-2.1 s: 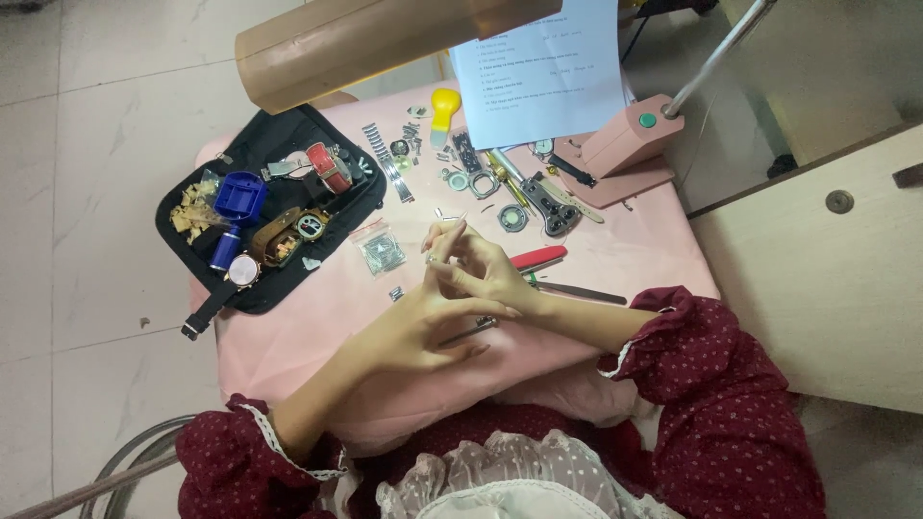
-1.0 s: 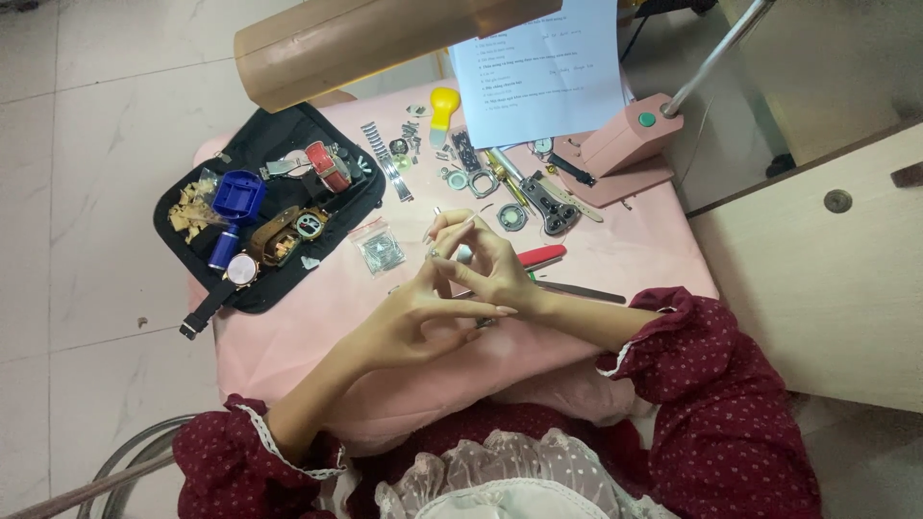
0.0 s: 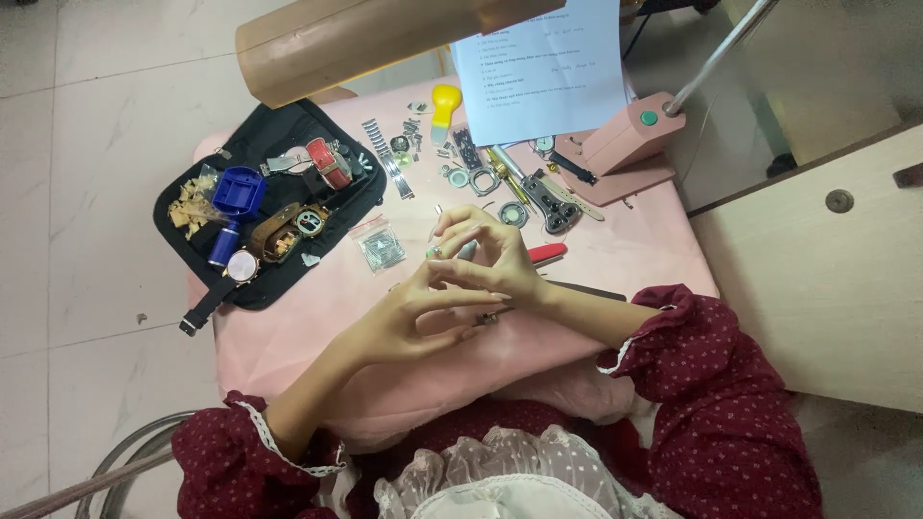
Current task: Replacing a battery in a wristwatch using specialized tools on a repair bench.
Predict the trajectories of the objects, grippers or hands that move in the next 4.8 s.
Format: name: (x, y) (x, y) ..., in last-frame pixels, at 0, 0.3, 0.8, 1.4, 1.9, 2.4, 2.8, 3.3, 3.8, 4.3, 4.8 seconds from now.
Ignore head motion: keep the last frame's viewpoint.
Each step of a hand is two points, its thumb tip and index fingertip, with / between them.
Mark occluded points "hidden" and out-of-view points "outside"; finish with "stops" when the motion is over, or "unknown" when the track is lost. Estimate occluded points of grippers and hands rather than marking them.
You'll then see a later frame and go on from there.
small silver ring: (436, 251) (440, 242) (477, 192) (442, 207) (456, 215) (440, 245) (446, 232) (455, 215) (451, 212) (447, 209) (462, 209)
left hand: (469, 327)/(497, 298) (470, 328)/(493, 297) (449, 288)/(457, 252) (453, 286)/(435, 214) (462, 302)/(449, 217) (453, 295)/(444, 212) (453, 299)/(449, 214) (447, 301)/(441, 215) (452, 294)/(440, 210) (464, 293)/(443, 214) (469, 285)/(457, 224)
right hand: (437, 266)/(437, 254) (440, 262)/(444, 251) (477, 201)/(474, 192) (457, 218)/(454, 205) (458, 218)/(450, 231) (442, 247)/(439, 250) (439, 250)/(437, 255) (459, 225)/(453, 227) (440, 244)/(442, 248) (456, 206)/(458, 215) (465, 201)/(461, 223)

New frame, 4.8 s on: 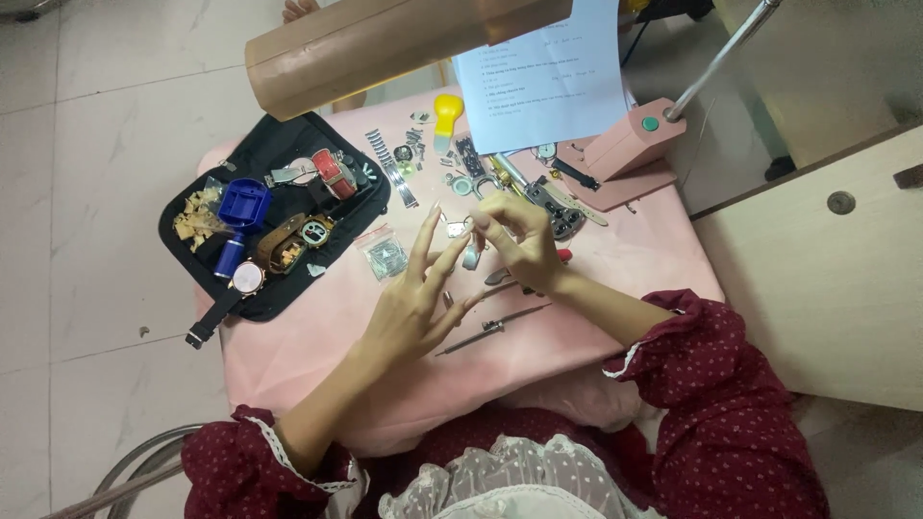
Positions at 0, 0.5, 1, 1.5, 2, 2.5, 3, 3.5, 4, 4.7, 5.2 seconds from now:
small silver ring: (470, 221) (459, 236) (456, 254) (449, 275) (450, 282) (449, 291) stops
left hand: (478, 296)/(466, 235) (477, 295)/(465, 234) (479, 297)/(473, 238) (478, 298)/(471, 242) (477, 299)/(478, 248) (478, 300)/(489, 255) (473, 300)/(487, 255) (466, 296)/(483, 252) (475, 300)/(488, 255) (474, 303)/(494, 263) (479, 307)/(491, 264)
right hand: (474, 212)/(470, 234) (463, 241)/(472, 215) (454, 262)/(450, 240) (449, 289)/(447, 273) (454, 294)/(448, 281) (448, 309)/(450, 292) (446, 308)/(439, 286) (448, 302)/(445, 283) (449, 301)/(446, 290) (449, 303)/(454, 289) (445, 310)/(447, 291)

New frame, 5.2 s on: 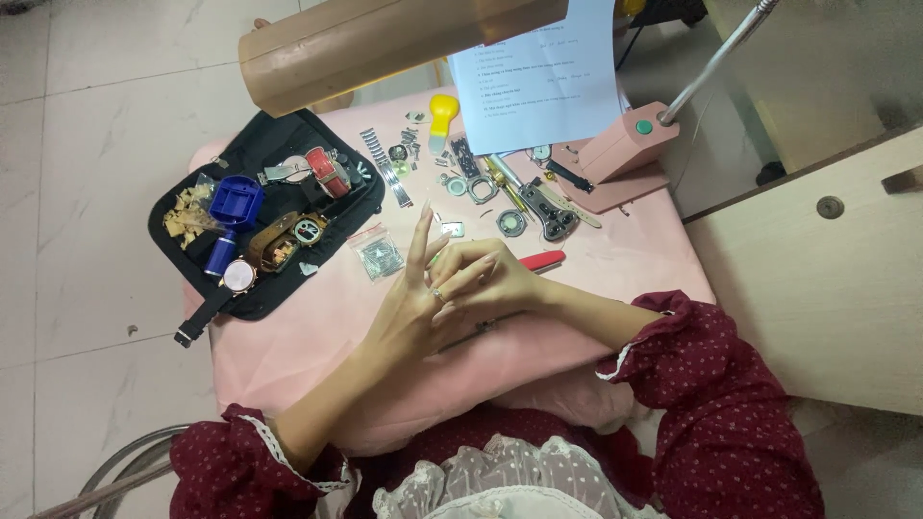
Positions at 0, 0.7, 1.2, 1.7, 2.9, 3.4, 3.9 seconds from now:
left hand: (472, 306)/(484, 263) (467, 299)/(482, 257) (461, 298)/(482, 254) (461, 302)/(483, 255) (448, 284)/(463, 242) (455, 287)/(438, 226) (469, 278)/(462, 232)

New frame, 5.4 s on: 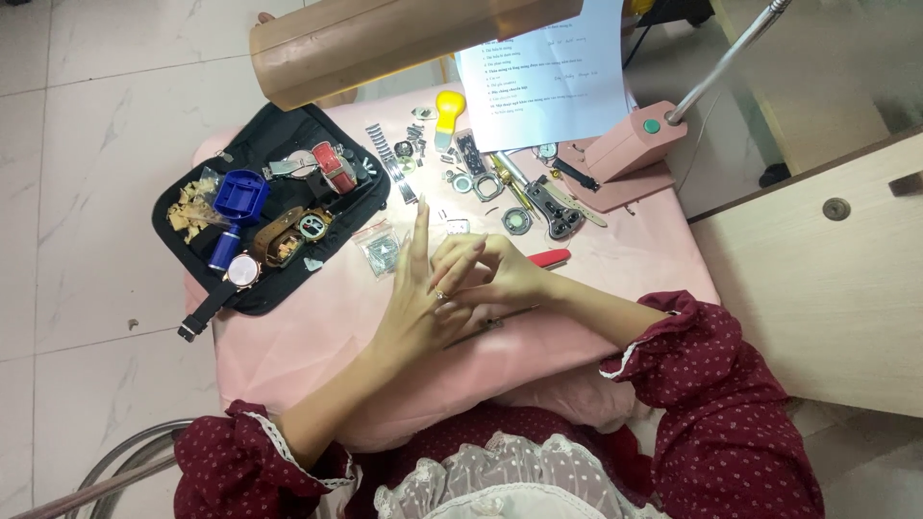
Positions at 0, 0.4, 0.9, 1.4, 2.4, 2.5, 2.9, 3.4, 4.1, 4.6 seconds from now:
small silver ring: (440, 297) (444, 284) (446, 282) (445, 288) (451, 290) (451, 290) (454, 290) stops
left hand: (483, 300)/(481, 239) (478, 300)/(490, 242) (473, 302)/(487, 243) (468, 300)/(489, 249) (482, 308)/(504, 262) stops
right hand: (442, 303)/(434, 284) (442, 302)/(438, 282) (443, 299)/(439, 275) (440, 301)/(442, 280) (446, 304)/(459, 296) (446, 303)/(459, 297) (445, 303)/(461, 296) stops

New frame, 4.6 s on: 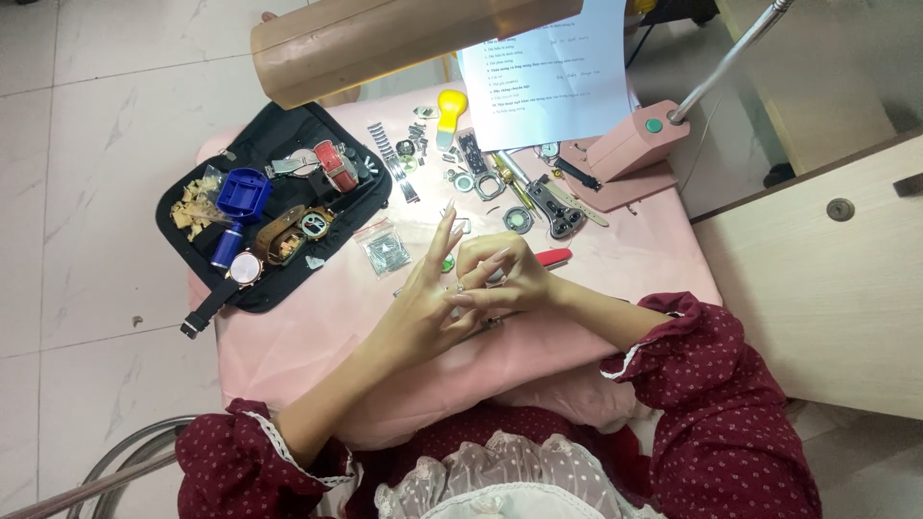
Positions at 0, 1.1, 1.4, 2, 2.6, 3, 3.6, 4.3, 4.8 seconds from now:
right hand: (452, 298)/(466, 291) (450, 299)/(448, 280) (452, 298)/(450, 283) (450, 306)/(446, 285) (453, 300)/(455, 285) (456, 303)/(464, 285) (453, 300)/(466, 282) (451, 286)/(457, 271) (448, 289)/(456, 276)

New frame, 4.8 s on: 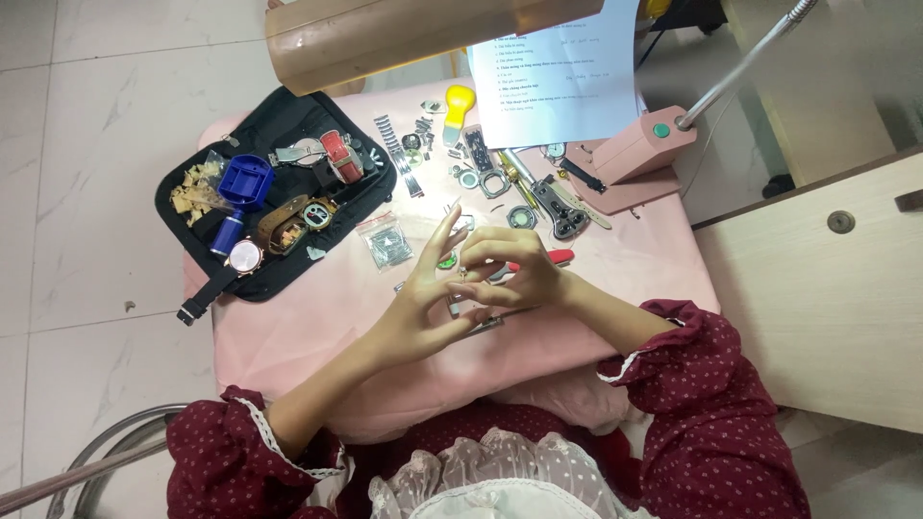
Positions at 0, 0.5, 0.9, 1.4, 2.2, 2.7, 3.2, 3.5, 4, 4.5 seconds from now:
small silver ring: (463, 272) (485, 228) (478, 225) (466, 244) (452, 270) (453, 275) (453, 277) (457, 285) (455, 285) (459, 292)
left hand: (491, 313)/(505, 269) (469, 306)/(477, 249) (478, 308)/(473, 241) (489, 322)/(488, 253) (493, 330)/(514, 318) (486, 329)/(510, 323) (493, 328)/(513, 322) (493, 336)/(505, 331) (500, 318)/(525, 309) (501, 335)/(483, 331)
right hand: (453, 284)/(462, 272) (483, 242)/(488, 237) (475, 234)/(476, 233) (467, 252)/(465, 244) (456, 274)/(460, 276) (457, 286)/(461, 285) (459, 284)/(457, 273) (461, 295)/(462, 280) (463, 297)/(456, 279) (462, 308)/(459, 286)

